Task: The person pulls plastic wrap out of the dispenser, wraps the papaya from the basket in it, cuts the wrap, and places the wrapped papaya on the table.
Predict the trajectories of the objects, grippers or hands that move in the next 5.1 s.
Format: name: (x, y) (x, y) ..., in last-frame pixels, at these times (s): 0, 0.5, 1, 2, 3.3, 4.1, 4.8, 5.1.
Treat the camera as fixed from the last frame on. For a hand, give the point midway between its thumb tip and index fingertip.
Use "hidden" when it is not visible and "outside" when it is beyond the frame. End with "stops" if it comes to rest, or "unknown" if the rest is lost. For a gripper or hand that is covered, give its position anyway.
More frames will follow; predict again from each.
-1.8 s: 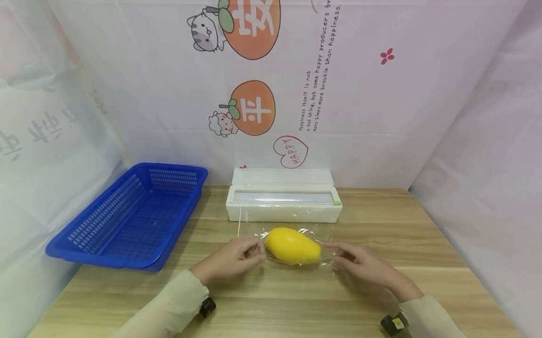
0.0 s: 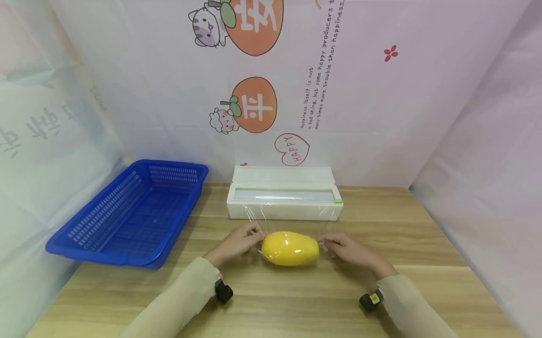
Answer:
yellow papaya: (290, 249) (291, 246) (291, 245) (290, 239) (292, 226) stops
clear plastic wrap sheet: (290, 236) (290, 235) (289, 237) (287, 229) (289, 225) stops
left hand: (269, 237) (278, 232) (279, 231) (283, 238) (276, 224) (291, 224) stops
right hand: (324, 244) (324, 245) (337, 232) (306, 240) (311, 227) (309, 226) (308, 219) (311, 218)

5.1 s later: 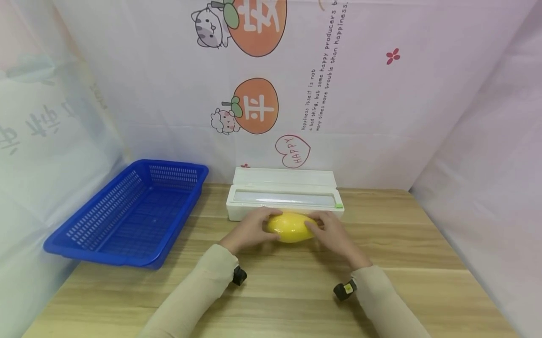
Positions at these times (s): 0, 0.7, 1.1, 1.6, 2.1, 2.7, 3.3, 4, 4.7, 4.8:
left hand: (287, 225) (287, 225) (296, 217) (326, 214) (337, 207) (347, 206) (343, 207) (340, 207) (333, 206) (334, 206)
right hand: (312, 220) (340, 197) (342, 200) stops

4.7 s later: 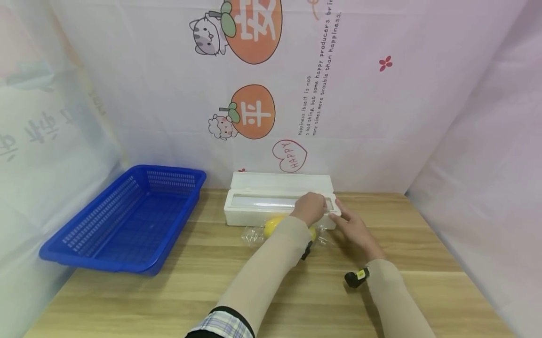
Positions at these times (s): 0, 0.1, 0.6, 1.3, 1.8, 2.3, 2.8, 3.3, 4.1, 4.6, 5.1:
left hand: (330, 209) (331, 209) (323, 208) (319, 210) (316, 210) (303, 209) (294, 209) (288, 208) (275, 208) (265, 207) (261, 206)

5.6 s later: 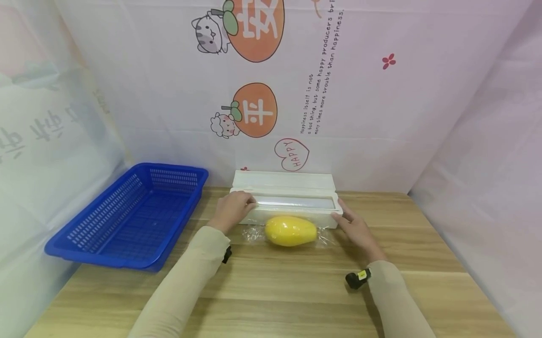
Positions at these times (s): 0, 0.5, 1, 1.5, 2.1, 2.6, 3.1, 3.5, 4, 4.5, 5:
green slide cutter: hidden hidden hidden (242, 203) (240, 204) (237, 203) (233, 203) stops
left hand: (261, 204) (249, 204) (247, 204) (246, 204) (243, 203) (240, 203) (237, 202) (236, 202) (268, 209) (283, 232) (283, 237)
right hand: (342, 205) (341, 205) (342, 205) (341, 204) (341, 204) (341, 204) (342, 204) (342, 204) (330, 214) (305, 235) (306, 239)

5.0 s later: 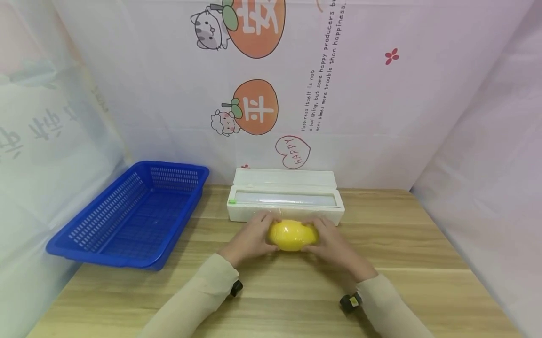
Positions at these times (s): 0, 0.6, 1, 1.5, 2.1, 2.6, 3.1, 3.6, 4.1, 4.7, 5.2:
yellow papaya: (293, 235) (292, 245) (292, 256) (292, 255) (291, 245) (292, 240) (293, 240) (292, 241) (290, 242) (292, 246) (292, 249)
clear plastic wrap sheet: (293, 234) (292, 244) (292, 256) (292, 255) (292, 246) (292, 241) (294, 241) (295, 242) (291, 242) (295, 248) (295, 254)
left hand: (285, 235) (284, 245) (284, 252) (283, 247) (280, 235) (284, 225) (284, 232) (282, 237) (280, 238) (287, 240) (288, 244)
right hand: (308, 237) (306, 247) (308, 255) (308, 250) (310, 235) (311, 229) (311, 231) (311, 227) (298, 239) stops

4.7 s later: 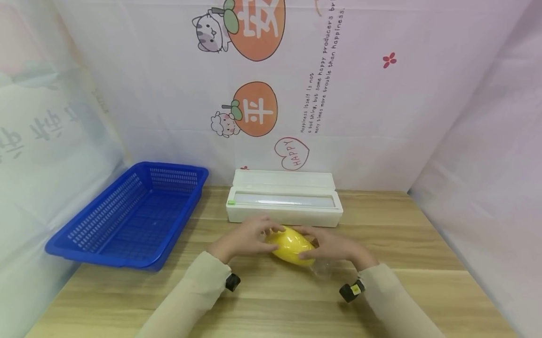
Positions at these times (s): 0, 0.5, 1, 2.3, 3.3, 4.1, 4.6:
left hand: (286, 241) (287, 245) (288, 244) (293, 265) (291, 264) (295, 259) (296, 260)
right hand: (300, 242) (298, 239) (300, 245) (301, 255) (295, 250) (295, 248) (294, 244)

